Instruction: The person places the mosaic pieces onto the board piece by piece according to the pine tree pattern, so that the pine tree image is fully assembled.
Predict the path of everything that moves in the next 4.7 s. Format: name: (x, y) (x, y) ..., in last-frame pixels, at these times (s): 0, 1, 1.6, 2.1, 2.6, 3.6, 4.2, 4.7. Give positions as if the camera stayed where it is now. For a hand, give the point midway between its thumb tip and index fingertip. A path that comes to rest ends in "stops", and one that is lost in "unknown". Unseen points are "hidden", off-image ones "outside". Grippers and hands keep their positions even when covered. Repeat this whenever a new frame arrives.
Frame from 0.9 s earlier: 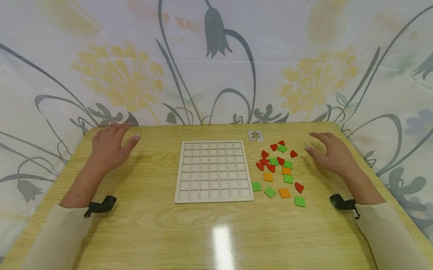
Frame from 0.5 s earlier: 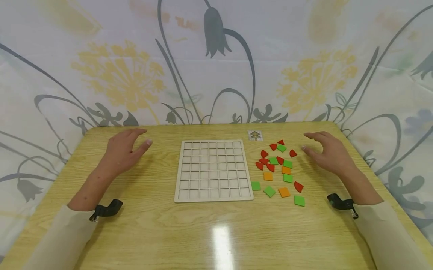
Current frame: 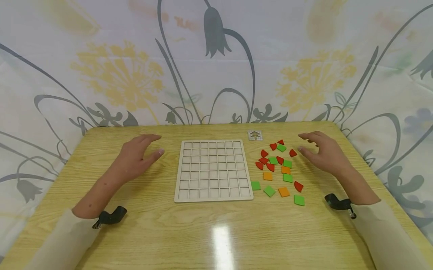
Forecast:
left hand: (164, 144) (182, 174) (183, 179) (185, 180) unknown
right hand: (299, 142) (292, 139) (285, 139) (283, 143) stops

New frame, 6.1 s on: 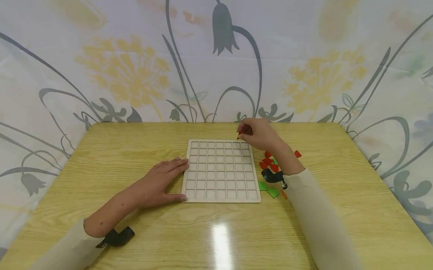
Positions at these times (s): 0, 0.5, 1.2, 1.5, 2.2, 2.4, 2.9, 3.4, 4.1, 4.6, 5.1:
red triangle tile: (238, 137) (223, 140) (220, 146) stops
right hand: (240, 135) (226, 138) (221, 142) (221, 143) (220, 144) (220, 144) (227, 143) (240, 146) (264, 148) (268, 152) (268, 154)

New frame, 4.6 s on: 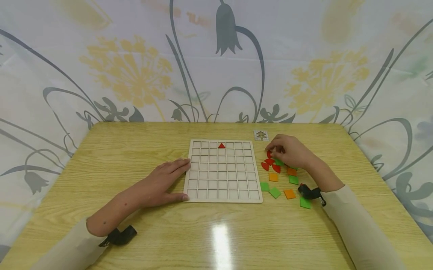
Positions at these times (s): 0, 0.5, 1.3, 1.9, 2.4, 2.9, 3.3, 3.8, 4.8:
red quarter-circle tile: (269, 154) (269, 155) (262, 151) (244, 149) (235, 149) (223, 148) (217, 149) (214, 151) (213, 152)
right hand: (269, 153) (269, 155) (264, 151) (248, 148) (237, 147) (227, 146) (220, 146) (216, 148) (216, 150)

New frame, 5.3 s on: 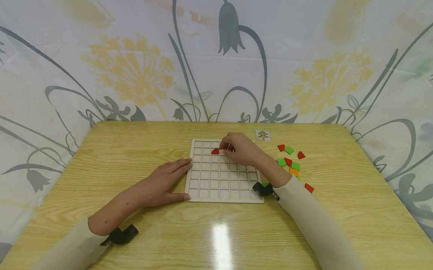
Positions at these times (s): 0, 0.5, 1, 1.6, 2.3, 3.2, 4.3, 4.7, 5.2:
red quarter-circle tile: (272, 162) (272, 162) (272, 162) (272, 162) (270, 160) (270, 158) (268, 158) (257, 153) (242, 150)
right hand: (223, 151) (242, 151) (257, 153) (270, 158) (270, 162) (270, 159) (268, 159) (257, 154) (244, 149)

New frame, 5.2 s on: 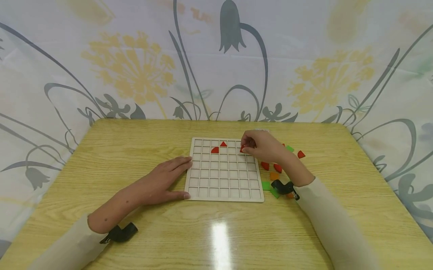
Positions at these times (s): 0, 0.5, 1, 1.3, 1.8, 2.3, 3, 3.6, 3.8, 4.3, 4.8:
red quarter-circle tile: (242, 149) (233, 149) stops
green square tile: hidden hidden hidden hidden hidden hidden (279, 160) (281, 161) (282, 161) (274, 159) (253, 153)
right hand: (244, 148) (234, 146) (232, 148) (232, 149) (234, 150) (250, 150) (278, 157) (279, 162) (281, 162) (274, 158) (254, 151)

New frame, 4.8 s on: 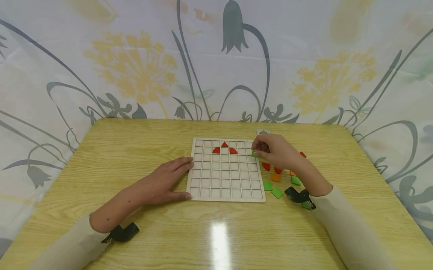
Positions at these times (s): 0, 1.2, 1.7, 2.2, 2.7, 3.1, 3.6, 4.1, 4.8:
green square tile: (254, 154) (224, 151) stops
right hand: (255, 152) (226, 147) (225, 148) (227, 148) (236, 150) (250, 152) (263, 161) (270, 165) (276, 169)

